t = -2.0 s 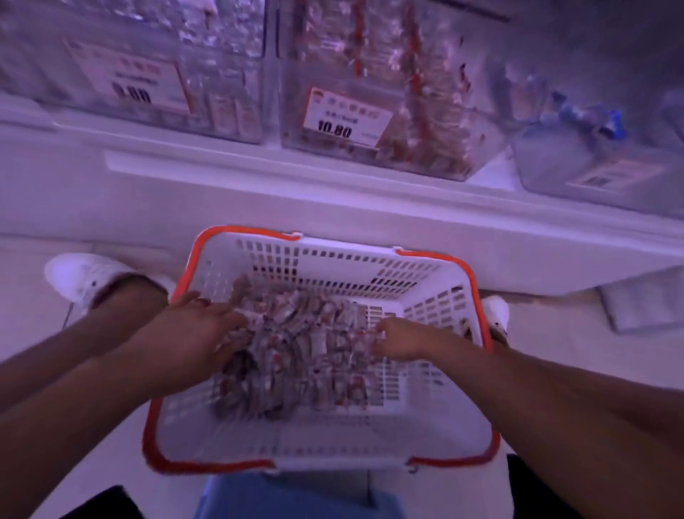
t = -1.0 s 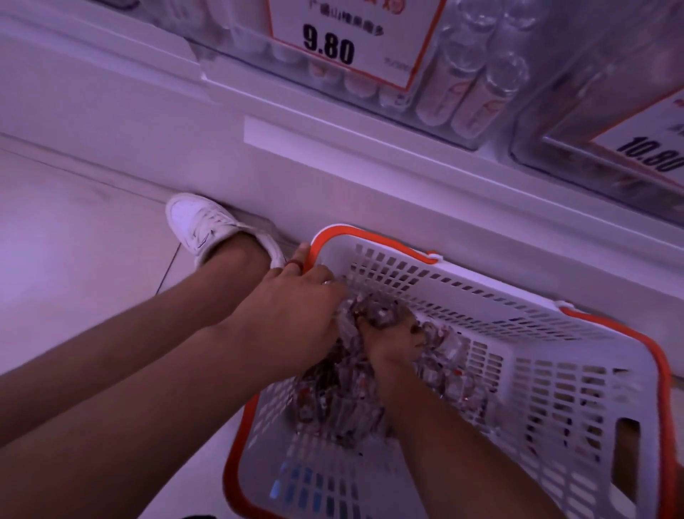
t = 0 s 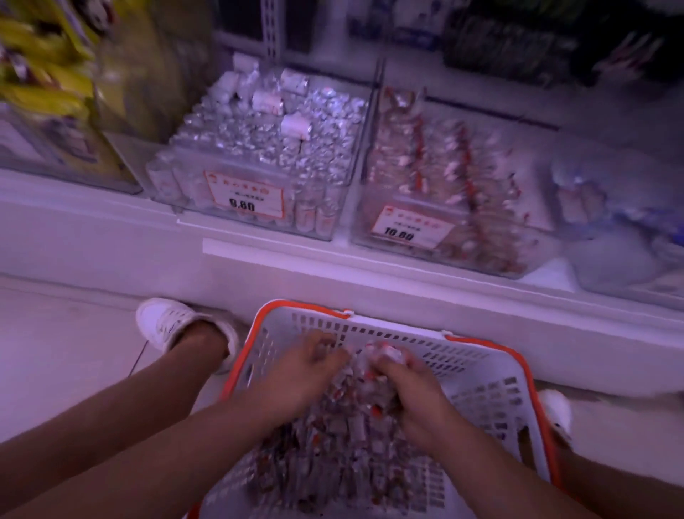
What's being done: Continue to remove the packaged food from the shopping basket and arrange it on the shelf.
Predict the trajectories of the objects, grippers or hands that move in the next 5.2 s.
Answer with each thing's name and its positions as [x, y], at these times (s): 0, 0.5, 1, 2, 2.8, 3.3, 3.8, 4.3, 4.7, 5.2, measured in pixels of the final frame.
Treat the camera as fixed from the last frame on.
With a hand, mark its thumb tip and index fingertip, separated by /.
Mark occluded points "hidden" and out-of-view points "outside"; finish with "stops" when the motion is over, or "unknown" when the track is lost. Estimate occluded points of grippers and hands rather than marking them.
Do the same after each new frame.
bunch of clear-wrapped snack packets: [374, 372] [393, 342] [422, 295] [436, 291] [436, 268] [440, 270] [414, 290] [393, 278] [429, 296] [426, 295]

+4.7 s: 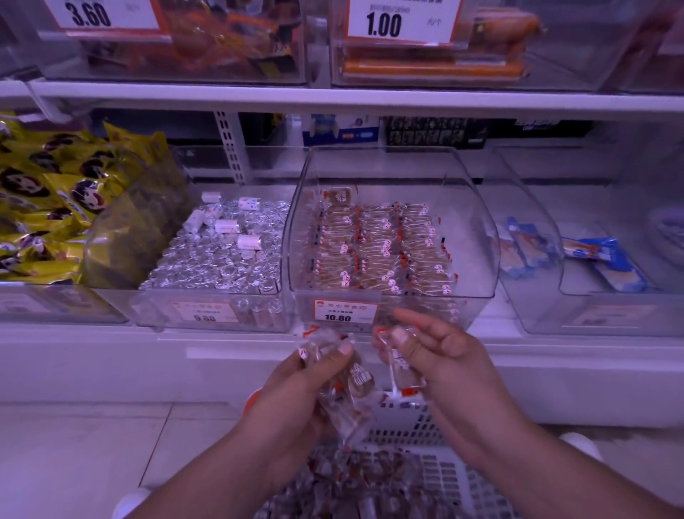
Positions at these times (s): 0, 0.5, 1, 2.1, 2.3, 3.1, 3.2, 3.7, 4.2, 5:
bunch of clear-wrapped snack packets: [355, 377] [353, 376] [285, 343] [342, 362] [323, 352] [351, 192] [338, 198] [328, 200] [329, 200] [337, 204]
left hand: [358, 353]/[359, 347] [381, 368]/[380, 350] [319, 340]/[307, 329] [352, 319]/[346, 325] [342, 320]/[313, 292] [301, 270]/[280, 222] [298, 273]/[277, 220] [287, 285]/[279, 232] [287, 276]/[278, 233] [288, 448]/[304, 422]
right hand: [391, 339]/[390, 315] [382, 332]/[340, 352] [397, 376]/[376, 371] [349, 348]/[325, 359] [341, 346]/[315, 335] [345, 207]/[349, 178] [335, 212]/[335, 188] [322, 217]/[333, 182] [332, 219]/[333, 187] [343, 386]/[332, 386]

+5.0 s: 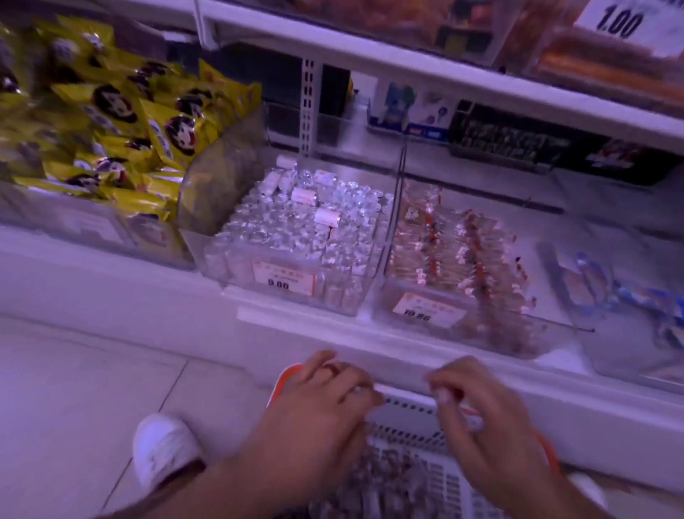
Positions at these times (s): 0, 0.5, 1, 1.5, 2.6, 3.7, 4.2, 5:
bunch of clear-wrapped snack packets: hidden hidden [336, 483] [330, 471] [482, 409] [470, 375] [473, 363] [466, 370]
left hand: [362, 431]/[379, 408] [289, 482]/[299, 448] [283, 454]/[297, 432] [288, 459]/[303, 432] [492, 390]/[467, 390] [438, 335]/[450, 350] [408, 317]/[415, 329] [444, 340]/[423, 324]
right hand: [438, 383]/[424, 380] outside/[328, 493] [328, 506]/[357, 456] [336, 492]/[334, 458] [492, 386]/[465, 362] [480, 374]/[471, 341] [485, 365]/[475, 349] [494, 374]/[478, 365]

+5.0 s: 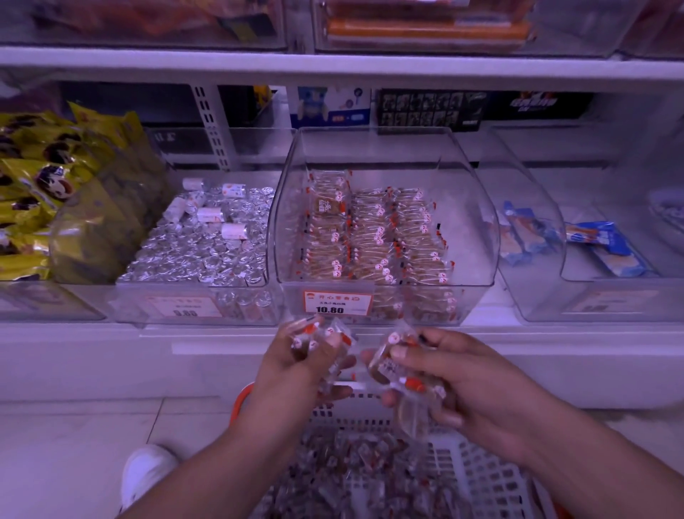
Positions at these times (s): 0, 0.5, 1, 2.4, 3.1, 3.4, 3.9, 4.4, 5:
bunch of clear-wrapped snack packets: [369, 362] [368, 386] [354, 364] [334, 361] [357, 363] [351, 363] [353, 372] [373, 313] [324, 197]
left hand: [343, 337]/[332, 323] [377, 356]/[371, 350] [344, 339]/[342, 337] [347, 341]/[357, 331] [381, 371]/[372, 337] [371, 349]/[361, 327] [360, 355]/[356, 318] [341, 265]/[350, 261] [289, 246]/[268, 211]
right hand: [385, 362]/[378, 354] [373, 358]/[380, 341] [389, 356]/[386, 338] [362, 357]/[354, 349] [377, 375]/[375, 332] [369, 365]/[342, 349] [358, 361]/[320, 346] [366, 324]/[353, 282] [314, 205]/[322, 185]

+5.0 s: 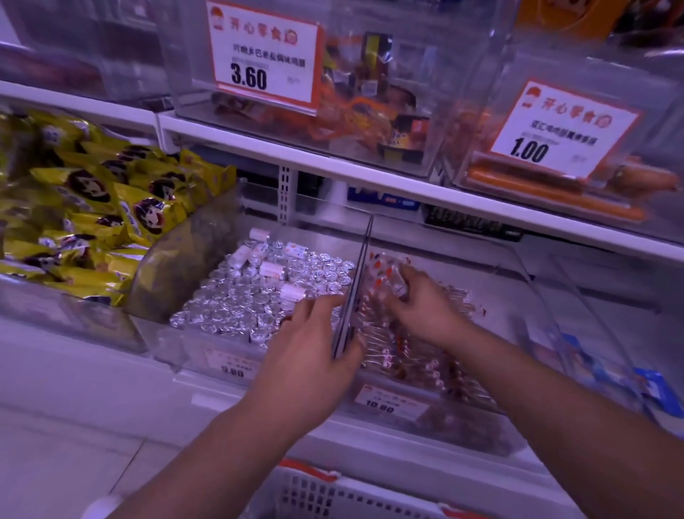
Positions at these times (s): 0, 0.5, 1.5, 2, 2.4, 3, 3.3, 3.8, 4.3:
bunch of clear-wrapped snack packets: [387, 282] [381, 293] [378, 296] [377, 297] [383, 295] stops
left hand: [364, 335]/[347, 292] [358, 343]/[345, 297] [351, 342]/[344, 296] [349, 341]/[345, 295] [352, 340]/[347, 297] [353, 343]/[349, 299] [352, 345]/[347, 298] [355, 351]/[349, 302] [329, 368]/[343, 322]
right hand: [378, 289]/[386, 269] [378, 311]/[393, 271] [380, 308]/[373, 274] [387, 317]/[370, 282] [383, 319]/[397, 267] [377, 313]/[381, 273] [384, 314]/[381, 285] [387, 320]/[384, 284] [414, 307]/[411, 284]

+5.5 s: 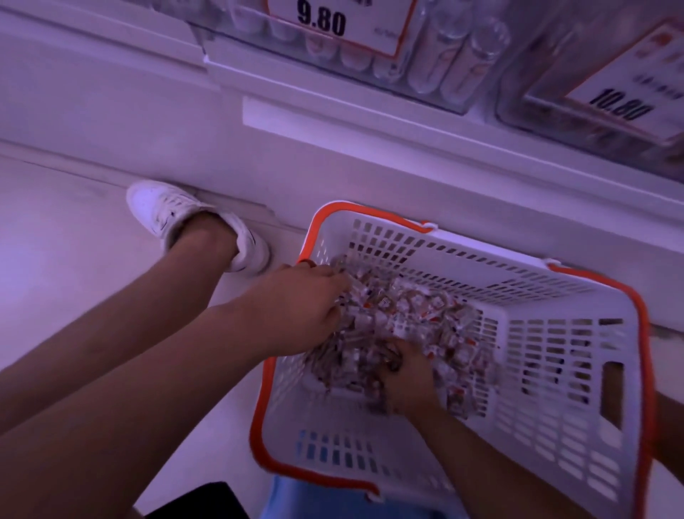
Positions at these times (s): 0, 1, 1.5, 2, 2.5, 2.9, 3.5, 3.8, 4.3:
bunch of clear-wrapped snack packets: [383, 358] [513, 291] outside [625, 235] outside outside outside outside outside
left hand: [341, 305]/[349, 282] [493, 272]/[486, 258] outside [621, 329]/[638, 279] [518, 245]/[559, 151] [643, 226]/outside outside/[595, 130] [613, 250]/[669, 169] outside
right hand: [381, 367]/[378, 353] [506, 295]/[482, 275] outside [613, 258]/[618, 202] outside outside/[663, 184] outside outside outside

